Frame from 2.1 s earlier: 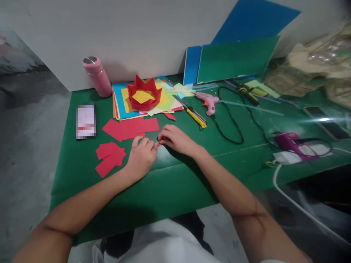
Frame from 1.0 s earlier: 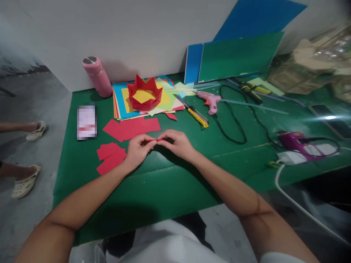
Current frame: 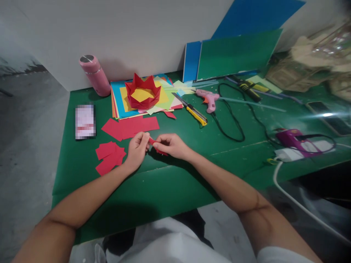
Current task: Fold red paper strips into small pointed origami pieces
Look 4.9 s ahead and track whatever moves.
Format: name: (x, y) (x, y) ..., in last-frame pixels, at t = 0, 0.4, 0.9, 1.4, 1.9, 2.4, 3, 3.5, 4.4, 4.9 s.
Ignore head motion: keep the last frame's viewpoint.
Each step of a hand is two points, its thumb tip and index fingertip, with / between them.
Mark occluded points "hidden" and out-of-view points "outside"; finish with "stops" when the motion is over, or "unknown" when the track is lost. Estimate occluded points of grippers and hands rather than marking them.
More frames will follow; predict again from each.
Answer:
small pointed red origami piece: (157, 145) (162, 138) (163, 139) (161, 137) (160, 139) (159, 138) stops
left hand: (150, 132)/(150, 143) (155, 138)/(152, 137) (156, 142)/(155, 142) (157, 143)/(157, 145) (159, 145)/(156, 146) (157, 138)/(158, 146) (156, 136)/(157, 146) (156, 136)/(154, 148) stops
right hand: (152, 146)/(157, 149) (159, 141)/(159, 139) (158, 143)/(158, 132) (161, 141)/(165, 127) (157, 140)/(159, 140) (156, 138)/(158, 138) (157, 137)/(158, 136) (157, 137)/(159, 137) (156, 140)/(155, 127) (156, 141)/(161, 125)

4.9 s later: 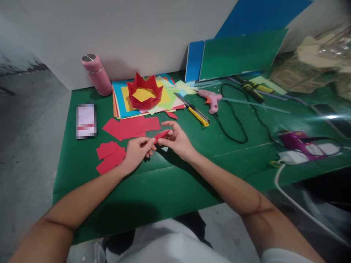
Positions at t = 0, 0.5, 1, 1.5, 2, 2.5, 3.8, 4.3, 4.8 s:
small pointed red origami piece: (161, 136) (160, 136) (160, 137) (161, 143) (161, 145) (158, 145) (157, 150) (157, 151) (156, 147)
left hand: (157, 138)/(155, 147) (158, 140)/(156, 146) (159, 140)/(156, 146) (161, 144)/(158, 149) (159, 144)/(158, 147) (157, 140)/(154, 142) (160, 141)/(155, 144) (160, 141)/(155, 143) (155, 136)/(150, 137)
right hand: (157, 141)/(162, 125) (157, 140)/(164, 127) (158, 140)/(160, 130) (159, 138)/(160, 141) (158, 142)/(158, 142) (158, 143)/(157, 143) (157, 147)/(159, 149) (156, 148)/(160, 150) (154, 144)/(157, 144)

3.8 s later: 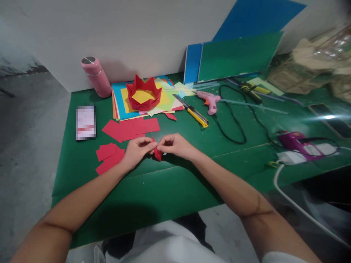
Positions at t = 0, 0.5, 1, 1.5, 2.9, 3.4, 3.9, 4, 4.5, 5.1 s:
small pointed red origami piece: (157, 151) (156, 153) (155, 148) (157, 142) (162, 117) (163, 116) stops
pile of small red paper slips: (110, 158) (110, 158) (110, 158) (110, 158) (110, 158) (110, 158) (110, 158) (110, 158) (119, 156) (117, 156)
left hand: (159, 142)/(155, 145) (160, 143)/(154, 144) (155, 137)/(150, 138) (151, 136)/(144, 139) unknown
right hand: (156, 149)/(158, 150) (155, 149)/(159, 151) (154, 145)/(157, 145) (158, 137)/(161, 138) (165, 126)/(160, 120) (164, 127)/(162, 120) (155, 153)/(150, 150) (153, 155)/(148, 152) (154, 151)/(149, 148) (155, 150)/(149, 148)

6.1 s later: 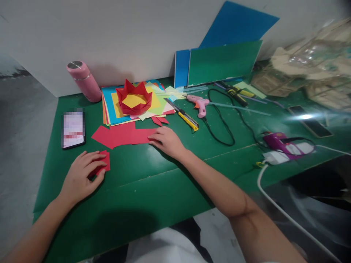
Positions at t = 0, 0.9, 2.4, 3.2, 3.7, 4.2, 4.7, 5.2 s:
rectangular red paper strip: (146, 136) (145, 137) (146, 145) (146, 147) (146, 146) (148, 147) stops
left hand: (104, 169)/(107, 164) (134, 137)/(133, 133) (144, 145)/(147, 144) (146, 148)/(143, 140) (144, 146)/(142, 140) (144, 146)/(149, 147) (145, 149)/(150, 148) (147, 150)/(151, 149)
right hand: (149, 142)/(149, 138) (151, 144)/(150, 142) (153, 146)/(155, 143) (150, 147)/(153, 144) (150, 145)/(154, 145) (151, 143)/(154, 144) (151, 143)/(152, 143) (152, 142)/(150, 137)

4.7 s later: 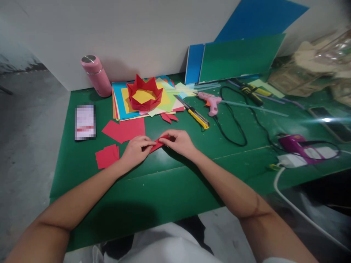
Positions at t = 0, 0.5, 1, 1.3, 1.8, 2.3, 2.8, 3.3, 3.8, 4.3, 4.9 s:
rectangular red paper strip: (156, 145) (156, 145) (157, 143) (156, 144) (158, 143) (157, 139) (154, 134) (160, 142) (156, 139) stops
left hand: (153, 145)/(158, 144) (155, 146)/(159, 145) (158, 149)/(161, 147) (151, 154)/(150, 158) (149, 156)/(149, 159) (146, 155)/(145, 160) (154, 146)/(150, 127) (157, 149)/(150, 131) (149, 141)/(153, 138) (151, 143)/(156, 142) (154, 146)/(156, 142)
right hand: (159, 139)/(160, 140) (160, 139)/(158, 134) (159, 139)/(158, 134) (159, 140)/(158, 134) (158, 143)/(161, 124) (168, 134)/(163, 129) (161, 138)/(152, 132) (162, 139)/(158, 143) (162, 142)/(157, 142) (156, 148)/(155, 148) (155, 146)/(158, 148)

